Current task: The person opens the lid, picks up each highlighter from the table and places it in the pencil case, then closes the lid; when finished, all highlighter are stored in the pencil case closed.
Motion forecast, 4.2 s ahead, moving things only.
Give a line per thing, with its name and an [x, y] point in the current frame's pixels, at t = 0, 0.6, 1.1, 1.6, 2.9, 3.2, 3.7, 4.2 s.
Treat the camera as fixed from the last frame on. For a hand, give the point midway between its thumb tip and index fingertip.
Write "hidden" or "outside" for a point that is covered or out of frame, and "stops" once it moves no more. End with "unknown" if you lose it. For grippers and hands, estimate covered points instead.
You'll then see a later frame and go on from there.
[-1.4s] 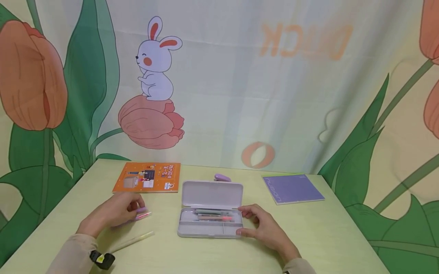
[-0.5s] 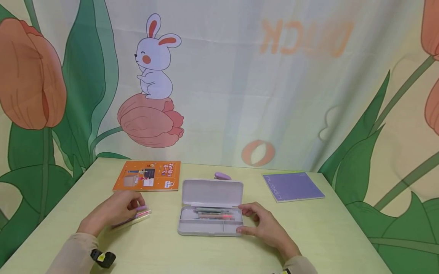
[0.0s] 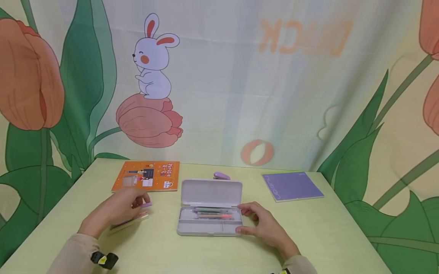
purple highlighter: [137, 208] [194, 212] [205, 228] [201, 226] stops
left hand: [155, 201] [203, 205] [213, 216] [203, 202] [144, 209] stops

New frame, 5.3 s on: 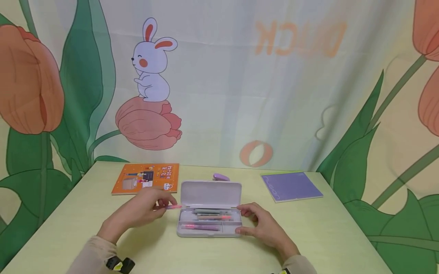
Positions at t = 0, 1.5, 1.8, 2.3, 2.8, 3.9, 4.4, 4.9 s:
pink highlighter: [163, 208] [200, 226] stops
yellow highlighter: [127, 226] [127, 226] [128, 224] [130, 223] [131, 222] [145, 211] [189, 216] [202, 229]
left hand: [175, 202] [190, 201] [179, 196] [157, 204] [144, 214] [160, 206] [197, 210] [208, 217]

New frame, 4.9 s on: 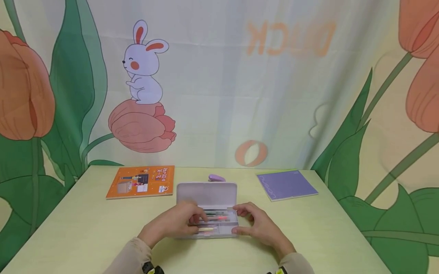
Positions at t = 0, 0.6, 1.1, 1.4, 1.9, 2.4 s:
left hand: [204, 218] [184, 197] [182, 206] [183, 208] [183, 216] [184, 213]

